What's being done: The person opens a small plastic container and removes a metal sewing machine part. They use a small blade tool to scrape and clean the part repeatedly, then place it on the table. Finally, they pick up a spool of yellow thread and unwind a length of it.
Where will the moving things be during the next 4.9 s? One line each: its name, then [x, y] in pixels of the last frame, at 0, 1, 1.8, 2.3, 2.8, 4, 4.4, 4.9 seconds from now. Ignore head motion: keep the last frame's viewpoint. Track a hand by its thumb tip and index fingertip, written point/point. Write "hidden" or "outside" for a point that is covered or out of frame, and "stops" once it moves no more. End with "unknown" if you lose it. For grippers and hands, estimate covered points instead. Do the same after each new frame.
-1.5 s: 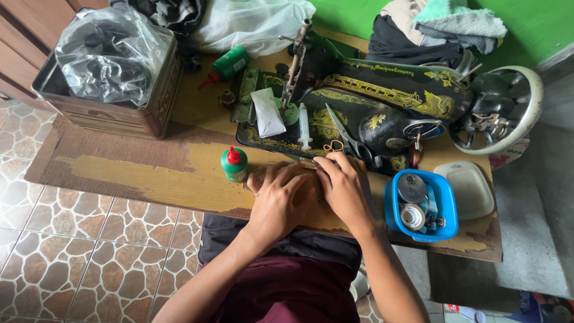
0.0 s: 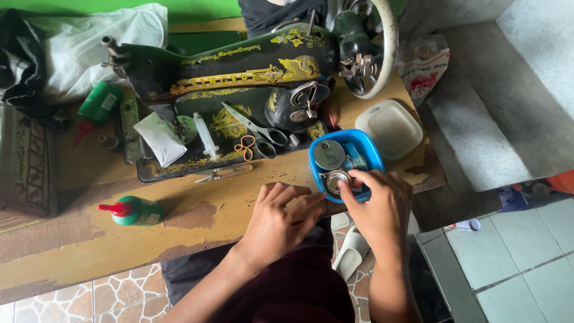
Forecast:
small roll of yellowish clear tape: [337, 182] [241, 229] [228, 223] [234, 219] [222, 218] [217, 221] [198, 190] [197, 198]
left hand: [317, 213]/[323, 194] [239, 254]/[227, 211] [220, 247]/[203, 206] [227, 245]/[213, 207] [215, 243]/[204, 210] [214, 244]/[201, 213] [209, 234]/[198, 220] [204, 225]/[192, 215]
right hand: [342, 182]/[350, 172] [247, 226]/[251, 210] [242, 238]/[237, 202] [242, 234]/[244, 197] [244, 230]/[239, 200] [239, 232]/[242, 226] [235, 232]/[230, 221] [223, 215]/[214, 197]

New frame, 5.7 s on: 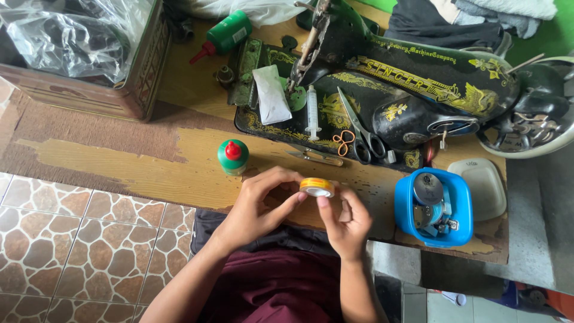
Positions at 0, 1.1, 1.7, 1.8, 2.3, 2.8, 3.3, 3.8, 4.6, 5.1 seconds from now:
small roll of yellowish clear tape: [317, 188] [303, 195] [309, 191] [311, 186] [310, 185] [301, 194] [304, 192] [303, 187] [306, 192] [289, 194]
left hand: [302, 198]/[301, 180] [299, 190]/[303, 174] [298, 195]/[304, 187] [300, 201]/[309, 193] [301, 206]/[312, 182] [298, 199]/[295, 205] [297, 194]/[301, 196] [289, 196]/[305, 190] [306, 214]/[299, 191] [302, 200]/[306, 173]
right hand: [321, 198]/[328, 184] [314, 217]/[317, 202] [310, 220]/[312, 191] [312, 216]/[323, 196] [313, 214]/[315, 195] [308, 223]/[311, 196] [307, 227]/[312, 197] [302, 218]/[306, 188] [313, 220]/[322, 185] [311, 208]/[310, 201]

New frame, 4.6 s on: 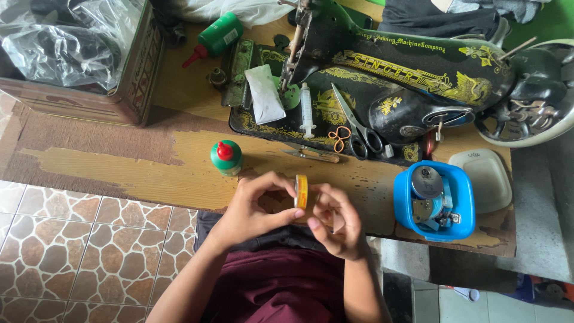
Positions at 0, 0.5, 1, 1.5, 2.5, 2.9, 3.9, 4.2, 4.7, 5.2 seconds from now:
small roll of yellowish clear tape: [300, 192] [283, 194] [276, 183] [271, 186] [286, 205] [290, 200] [292, 204] [290, 206] [282, 208] [283, 207]
left hand: [302, 213]/[295, 190] [297, 200]/[301, 173] [291, 178]/[290, 164] [292, 185]/[289, 173] [298, 204]/[295, 167] [294, 202]/[290, 161] [300, 205]/[285, 154] [303, 208]/[285, 154] [299, 206]/[285, 153] [295, 202]/[292, 173]
right hand: [310, 219]/[318, 184] [308, 207]/[307, 200] [282, 225]/[289, 209] [282, 222]/[285, 214] [306, 216]/[316, 193] [306, 230]/[308, 215] [309, 222]/[311, 191] [305, 226]/[303, 205] [302, 227]/[301, 200] [289, 221]/[294, 202]

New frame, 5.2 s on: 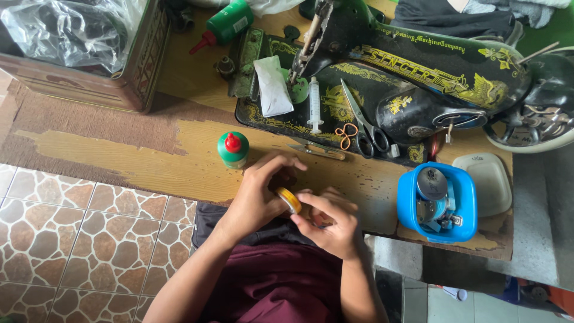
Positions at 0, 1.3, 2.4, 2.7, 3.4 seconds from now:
small roll of yellowish clear tape: [289, 200] [318, 181] [316, 186] [318, 186] [310, 180]
left hand: [302, 195]/[300, 165] [303, 187]/[307, 173] [305, 190]/[301, 181] [306, 188]/[300, 179] [315, 203]/[309, 161]
right hand: [294, 214]/[301, 195] [328, 192]/[326, 186] [322, 199]/[325, 200] [327, 196]/[328, 198] [307, 201]/[326, 185]

